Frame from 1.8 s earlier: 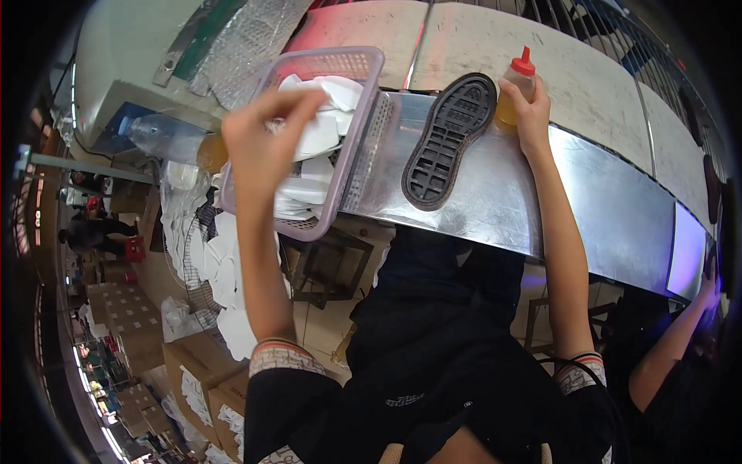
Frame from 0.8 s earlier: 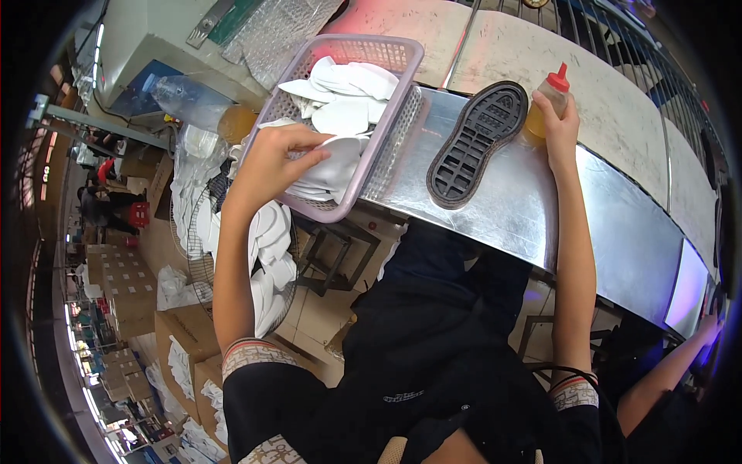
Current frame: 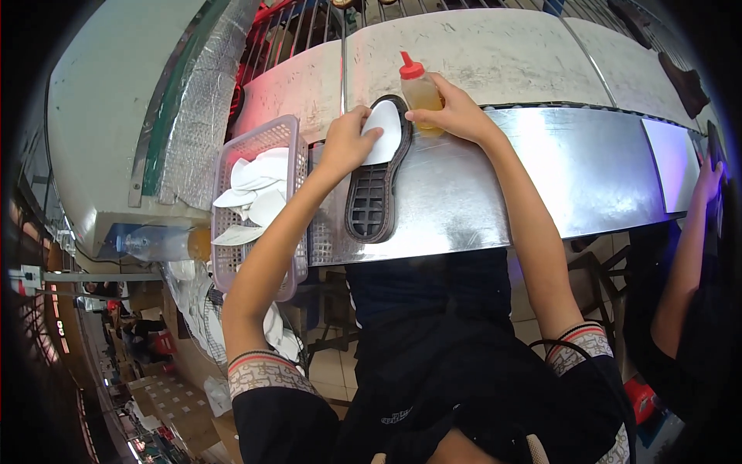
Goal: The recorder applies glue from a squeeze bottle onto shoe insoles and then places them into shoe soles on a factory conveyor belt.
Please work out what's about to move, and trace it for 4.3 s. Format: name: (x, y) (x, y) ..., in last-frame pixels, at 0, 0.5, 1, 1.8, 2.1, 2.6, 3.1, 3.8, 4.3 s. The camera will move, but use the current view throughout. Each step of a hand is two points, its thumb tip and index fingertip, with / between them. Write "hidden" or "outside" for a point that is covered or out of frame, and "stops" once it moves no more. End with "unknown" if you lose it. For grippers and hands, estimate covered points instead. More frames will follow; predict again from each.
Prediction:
glue squeeze bottle with red cap: (422, 100) (434, 65) (463, 139) (460, 200) (464, 219) (462, 215) (467, 221) (484, 210) (538, 113)
white insole pad: (381, 132) (349, 193) (317, 179) (382, 201) (392, 224) (392, 236) (405, 240) (384, 282) (351, 204)
left hand: (374, 128)/(368, 117) (317, 181)/(351, 156) (276, 169)/(323, 135) (361, 214)/(376, 217) (372, 239)/(383, 238) (375, 256)/(387, 230) (383, 254)/(400, 237) (357, 282)/(386, 257) (333, 185)/(344, 169)
right hand: (410, 117)/(419, 81) (425, 97)/(432, 64) (483, 188)/(462, 94) (482, 243)/(463, 163) (486, 254)/(462, 184) (481, 248)/(461, 185) (486, 247)/(466, 192) (499, 231)/(485, 187) (550, 122)/(530, 108)

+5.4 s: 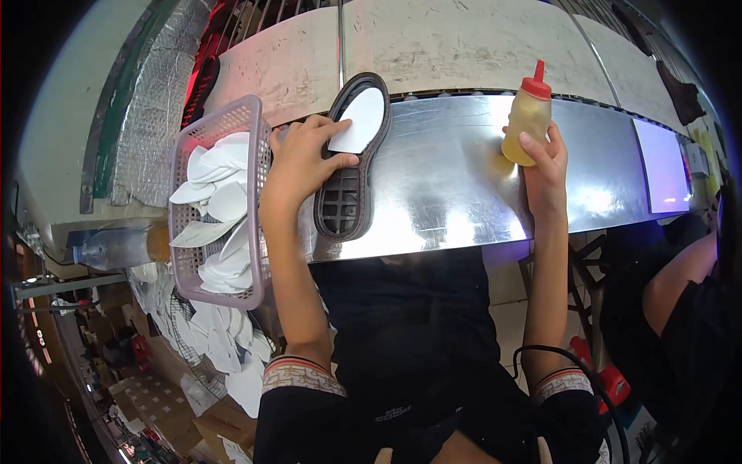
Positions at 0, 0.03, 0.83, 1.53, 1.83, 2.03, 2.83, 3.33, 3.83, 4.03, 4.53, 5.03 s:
glue squeeze bottle with red cap: (527, 121) (527, 119) (528, 121) (528, 120) (528, 120) (522, 119) (522, 119) (523, 121) (518, 126) (519, 123) (523, 134) (516, 139)
black shoe sole: (351, 159) (351, 159) (351, 159) (351, 159) (351, 159) (351, 159) (351, 159) (351, 159) (351, 159) (351, 159) (360, 153) (366, 78)
white insole pad: (358, 121) (358, 120) (368, 116) (376, 118) (376, 121) (368, 120) (371, 109) (376, 109) (367, 111) (368, 110) (363, 116) (367, 49)
left hand: (356, 150)/(347, 124) (356, 152)/(346, 126) (362, 150)/(337, 137) (357, 110)/(345, 106) (359, 110)/(348, 108) (347, 98)/(340, 100) (346, 99)/(336, 105) (362, 128)/(365, 93) (337, 133)/(354, 121) (348, 116)/(364, 94) (357, 193)/(358, 164) (388, 110)/(374, 82)
right hand: (522, 135)/(528, 112) (521, 134)/(528, 112) (519, 134)/(529, 112) (523, 130)/(530, 110) (521, 133)/(531, 112) (518, 133)/(528, 111) (515, 133)/(527, 112) (515, 134)/(529, 111) (509, 139)/(526, 112) (508, 139)/(526, 110) (504, 144)/(523, 115) (487, 145)/(529, 121)

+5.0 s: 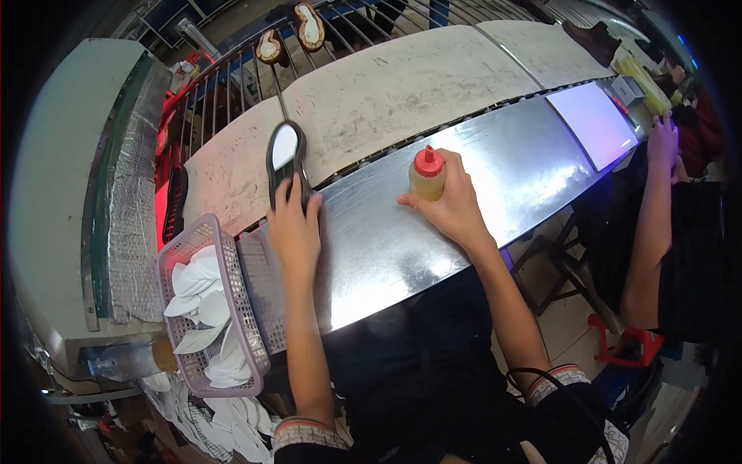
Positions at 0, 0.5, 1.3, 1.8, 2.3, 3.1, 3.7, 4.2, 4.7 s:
glue squeeze bottle with red cap: (427, 180) (427, 182) (434, 165) (452, 154) (446, 154) stops
black shoe sole: (288, 176) (273, 129) (281, 127) stops
white insole pad: (284, 146) (265, 111) (276, 106) stops
left hand: (315, 198)/(296, 177) (306, 137)/(296, 132) (248, 144)/(255, 141) (257, 130)/(260, 131) (320, 135)/(295, 154) (324, 150)/(294, 138) (321, 147)/(321, 129) (328, 147)/(330, 122) (317, 150)/(282, 131)
right hand: (404, 197)/(434, 157) (407, 195)/(428, 170) (420, 175)/(441, 153) (430, 170)/(468, 142) (360, 201)/(365, 194) (317, 155)/(316, 143) (323, 150)/(316, 161) (327, 149)/(322, 166) (321, 150)/(315, 158)

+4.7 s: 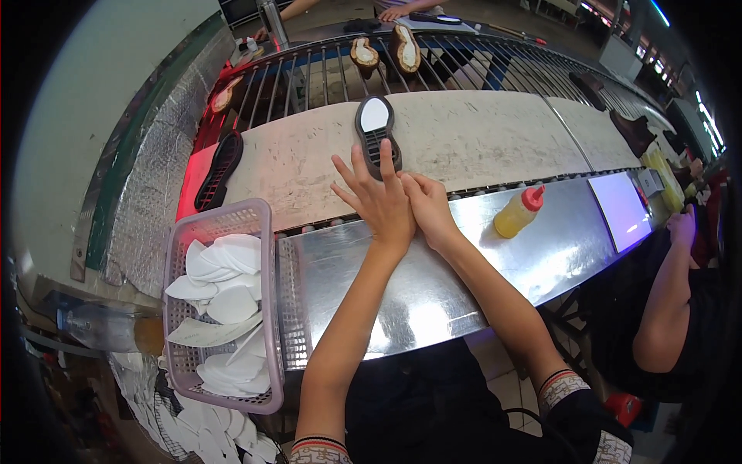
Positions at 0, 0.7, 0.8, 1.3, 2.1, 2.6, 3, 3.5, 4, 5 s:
left hand: (403, 173)/(391, 142) (411, 182)/(339, 140) (415, 191)/(346, 134) (418, 192)/(338, 133) (410, 190)/(347, 132) (416, 187)/(355, 129) (418, 194)/(371, 130) (416, 198)/(364, 130) (413, 201)/(370, 131) (436, 190)/(390, 141)
right hand: (404, 175)/(392, 180) (407, 187)/(395, 186) (408, 199)/(394, 192) (401, 197)/(396, 193) (401, 194)/(400, 187) (403, 195)/(401, 189) (408, 202)/(406, 197) (402, 196)/(402, 195) (397, 195)/(399, 194) (416, 174)/(433, 190)

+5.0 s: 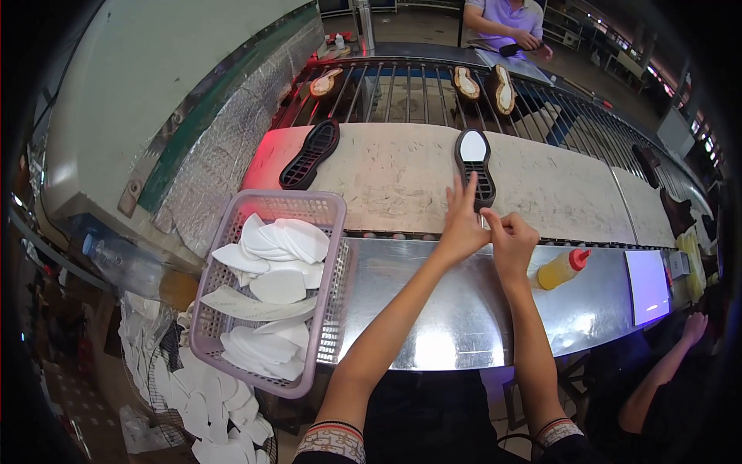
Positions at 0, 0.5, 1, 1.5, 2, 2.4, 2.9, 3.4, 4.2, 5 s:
left hand: (498, 229)/(469, 172) (469, 252)/(468, 179) (473, 240)/(456, 171) (475, 233)/(446, 161) (479, 238)/(452, 161) (475, 235)/(449, 159) (478, 217)/(498, 196) (495, 217)/(524, 211) (493, 213)/(525, 203) (471, 214)/(484, 180)
right hand: (489, 211)/(499, 229) (469, 240)/(456, 235) (466, 229)/(460, 226) (469, 227)/(462, 219) (467, 230)/(459, 229) (465, 229)/(464, 223) (473, 218)/(472, 212) (479, 217)/(470, 217) (473, 214)/(465, 212) (465, 220)/(454, 223)

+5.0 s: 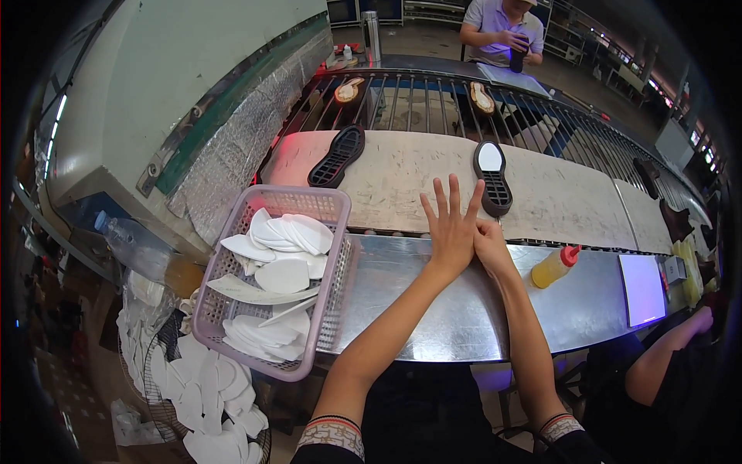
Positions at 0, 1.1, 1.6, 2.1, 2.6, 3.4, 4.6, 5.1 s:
black shoe sole: (337, 158) (335, 162) (369, 174) (406, 184) (407, 200) (450, 257) (447, 258) (454, 266)
white insole pad: hidden hidden hidden hidden hidden (285, 311) (389, 274) (444, 233)
left hand: (470, 217)/(483, 183) (355, 177)/(341, 162) (400, 180)/(388, 163) (417, 194)/(415, 175) (440, 208)/(423, 193) (257, 319)/(256, 306) (378, 306)/(384, 290) (429, 271)/(443, 255)
right hand: (465, 223)/(455, 226) (450, 229)/(444, 230) (450, 227)/(444, 229) (465, 208)/(457, 207) (484, 201)/(483, 222) (461, 214)/(461, 215) (458, 226)/(451, 219) (458, 220)/(452, 234)

